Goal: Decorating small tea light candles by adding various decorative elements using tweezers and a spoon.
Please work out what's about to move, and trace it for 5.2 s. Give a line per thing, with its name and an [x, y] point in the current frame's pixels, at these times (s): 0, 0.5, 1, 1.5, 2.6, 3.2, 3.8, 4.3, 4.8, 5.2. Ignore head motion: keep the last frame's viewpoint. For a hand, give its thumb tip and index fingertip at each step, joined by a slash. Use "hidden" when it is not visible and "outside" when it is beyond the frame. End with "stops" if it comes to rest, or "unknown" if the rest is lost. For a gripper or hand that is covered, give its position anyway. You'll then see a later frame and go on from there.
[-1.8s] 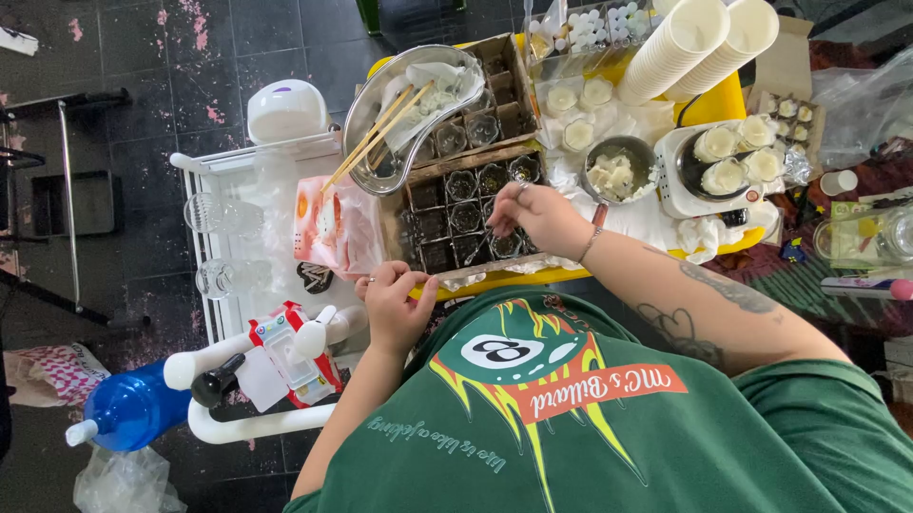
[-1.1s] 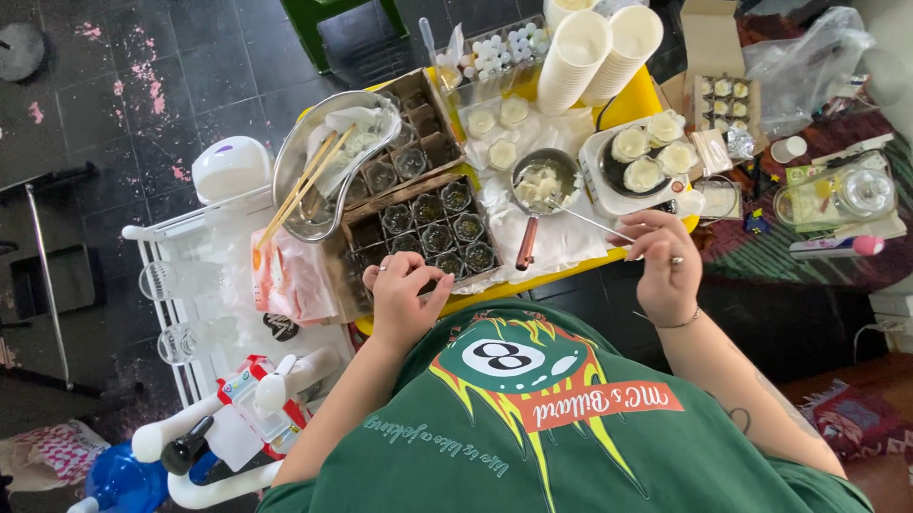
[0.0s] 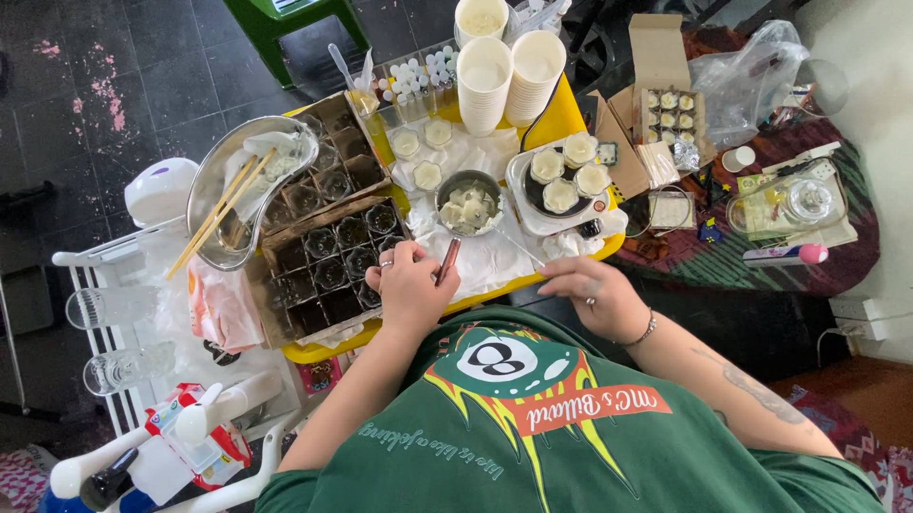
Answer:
long thin metal spoon: [534, 259] [507, 210] [490, 224] [509, 230] [524, 240] [534, 225] [569, 224] [580, 204] [581, 215] [685, 185]
left hand: [452, 274]/[437, 284] [452, 271]/[438, 283] [455, 269]/[441, 281] [456, 270]/[442, 282] [458, 268]/[442, 284] [459, 270]/[444, 283] [457, 269]/[443, 280] [456, 265]/[440, 275] [450, 263]/[441, 261] [514, 238]/[515, 226]
right hand: [568, 290]/[548, 289] [521, 224]/[518, 221] [498, 220]/[497, 225] [517, 256]/[518, 250] [550, 268]/[537, 266] [558, 235]/[543, 232] [618, 227]/[600, 222] [664, 199]/[632, 189] [650, 218]/[620, 213] [798, 191]/[751, 190]

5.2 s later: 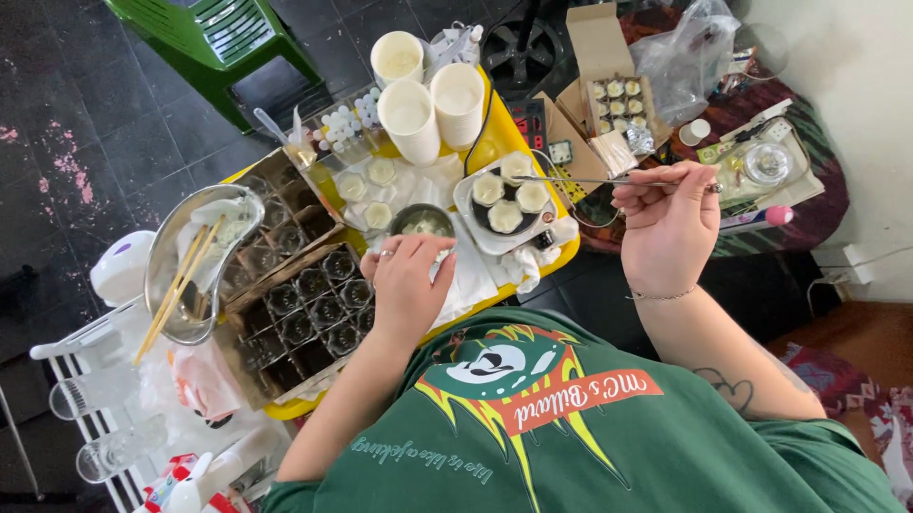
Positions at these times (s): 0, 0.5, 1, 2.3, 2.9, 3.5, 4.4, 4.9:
long thin metal spoon: [606, 181] [646, 173] [651, 178] [532, 239] [571, 248] [570, 241] [464, 297] [445, 306]
small glass tea light holder: [516, 168] hidden hidden [457, 280] [491, 275] [489, 278] [445, 282] [445, 282]
left hand: [452, 260]/[451, 248] [488, 197]/[512, 171] [500, 196]/[503, 166] [465, 302]/[455, 264] [493, 293]/[487, 259] [496, 296]/[483, 267] [458, 300]/[428, 273] [454, 302]/[429, 272]
right hand: [713, 171]/[669, 176] [755, 167]/[714, 173] [760, 173]/[721, 180] [606, 206]/[583, 224] [650, 222]/[624, 240] [641, 207]/[617, 225] [494, 306]/[495, 304] [461, 325]/[461, 319]

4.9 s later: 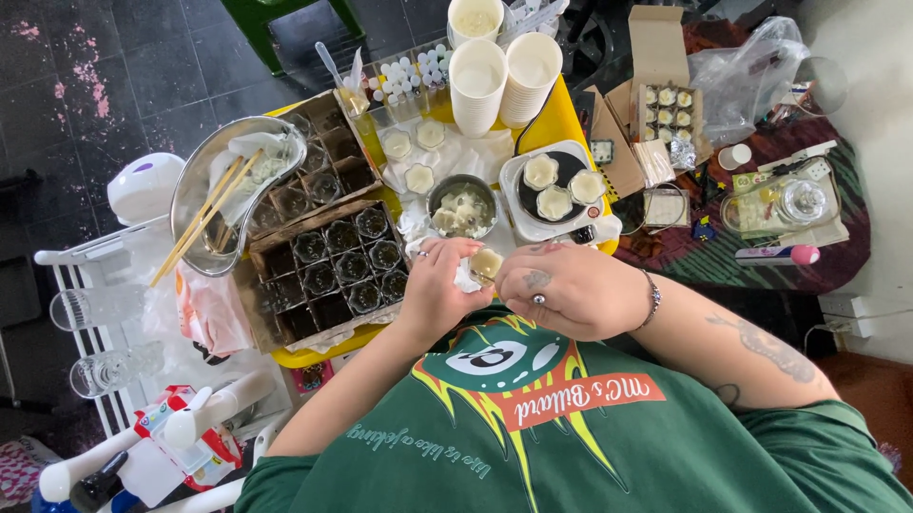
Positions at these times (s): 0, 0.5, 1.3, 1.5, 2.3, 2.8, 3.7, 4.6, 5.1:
long thin metal spoon: [499, 286] [498, 267] [489, 205] [494, 202] [516, 190] [518, 200] [515, 207] [542, 224] [524, 229]
small glass tea light holder: [482, 265] [474, 260] [446, 211] [449, 205] hidden hidden hidden [411, 210] [414, 212]
left hand: [486, 287]/[469, 252] [483, 280]/[460, 247] [445, 238]/[429, 194] [440, 239]/[431, 200] [455, 195]/[455, 175] [454, 192]/[461, 182] [441, 198]/[450, 189] [415, 227]/[393, 203] [431, 235]/[397, 216]
right hand: [512, 308]/[515, 302] [516, 275]/[511, 276] [515, 194]/[504, 208] [521, 191]/[510, 206] [546, 182]/[540, 196] [553, 195]/[547, 209] [537, 205]/[529, 214] [587, 219]/[567, 225] [564, 225]/[545, 231]

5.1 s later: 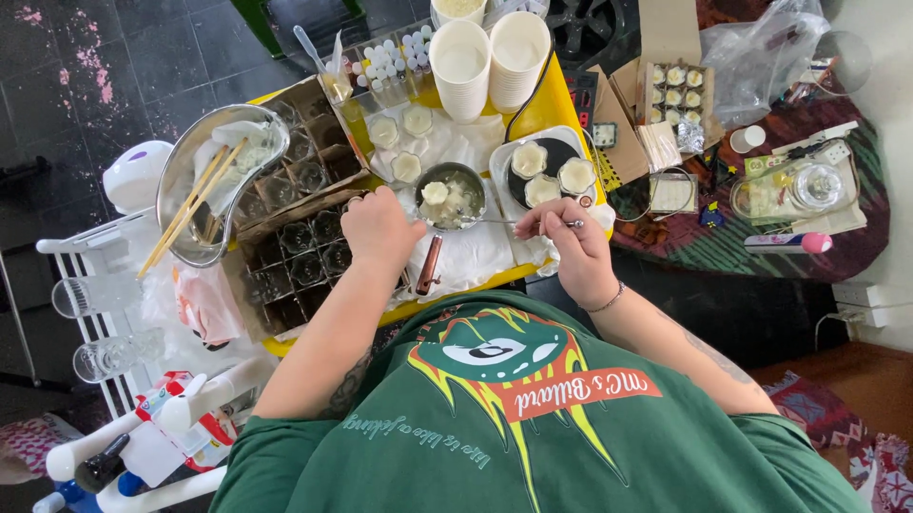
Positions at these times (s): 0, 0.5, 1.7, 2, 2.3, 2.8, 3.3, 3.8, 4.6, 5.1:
long thin metal spoon: [511, 222] [509, 221] [500, 240] [509, 244] [511, 245] [510, 243] [509, 244] [521, 230] [520, 229] [550, 234]
small steel saucepan with wooden handle: [449, 197] [449, 197] [449, 197] [449, 197] [449, 197] [449, 197] [449, 197] [449, 197] [472, 224] [489, 230]
small glass tea light holder: [404, 205] hidden [564, 133] [555, 138] [550, 146] [552, 142] [554, 146] [574, 150] stops
left hand: [422, 228]/[388, 209] [420, 254]/[400, 239] [560, 160]/[546, 125] [549, 160]/[542, 125] [536, 168]/[541, 133] [541, 166]/[544, 128] [542, 157]/[541, 121] [423, 252]/[405, 248] [496, 295]/[492, 297] [475, 296]/[471, 298]
right hand: [551, 218]/[532, 224] [553, 217]/[532, 223] [522, 255]/[521, 263] [530, 256]/[529, 268] [532, 256]/[534, 269] [532, 255]/[529, 266] [531, 256]/[531, 267] [548, 238]/[544, 251] [549, 239]/[535, 246] [603, 237]/[578, 245]

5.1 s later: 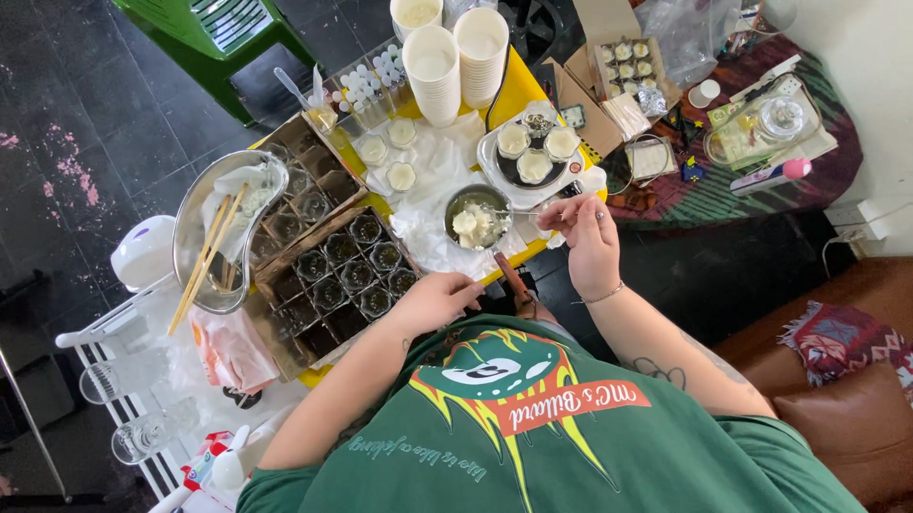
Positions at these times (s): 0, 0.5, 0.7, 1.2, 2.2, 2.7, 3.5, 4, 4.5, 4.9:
long thin metal spoon: [539, 212] [559, 207] [559, 202] [538, 234] [548, 228] [556, 227] [556, 222] [554, 212] [496, 248] [489, 249]
small glass tea light holder: [512, 140] [512, 140] [512, 140] [512, 140] [512, 140] [510, 147] [483, 155] [433, 242] [435, 253] [439, 252]
left hand: [482, 292]/[478, 296] [560, 292]/[556, 278] [564, 295]/[553, 284] [513, 276]/[515, 266] [531, 244]/[541, 228] [491, 177]/[495, 135] [476, 182]/[461, 149] [442, 263]/[418, 230] [453, 270]/[428, 239] [456, 270]/[432, 237]
right hand: [591, 202]/[568, 216] [614, 194]/[589, 210] [615, 188]/[588, 206] [582, 233]/[564, 249] [585, 221]/[569, 238] [595, 222]/[578, 241] [603, 214]/[583, 235] [625, 192]/[599, 200] [521, 238]/[520, 237] [512, 248]/[511, 244]

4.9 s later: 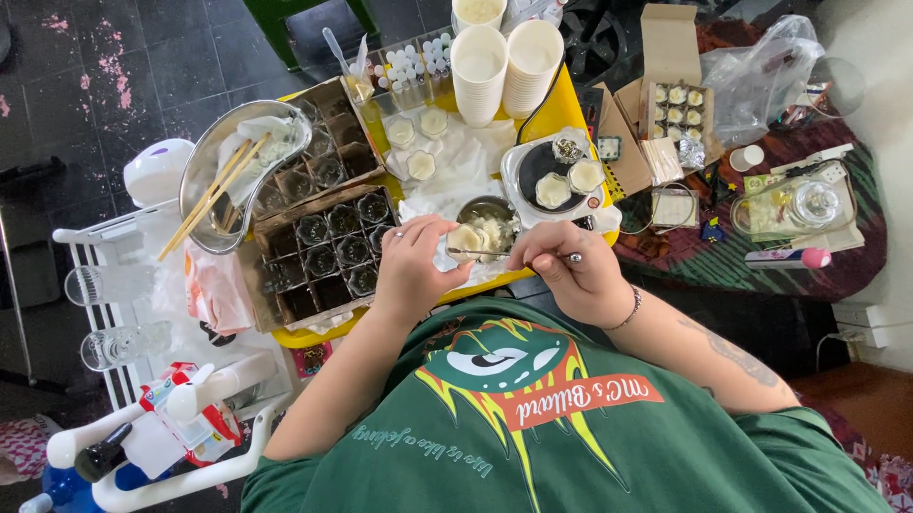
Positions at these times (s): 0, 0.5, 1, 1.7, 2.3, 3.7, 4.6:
long thin metal spoon: [509, 255] [490, 266] [486, 269] [488, 278] [515, 256] [552, 217] [550, 219]
left hand: [465, 266]/[452, 227] [469, 268]/[453, 228] [473, 269]/[458, 228] [484, 265]/[463, 230] [476, 259]/[457, 228] [464, 232]/[467, 207] [468, 223]/[472, 200]
right hand: [533, 260]/[533, 256] [500, 287]/[502, 282] [490, 299]/[490, 285] [497, 324]/[489, 318] [528, 261]/[522, 259] [582, 204]/[572, 206] [584, 216]/[566, 220]

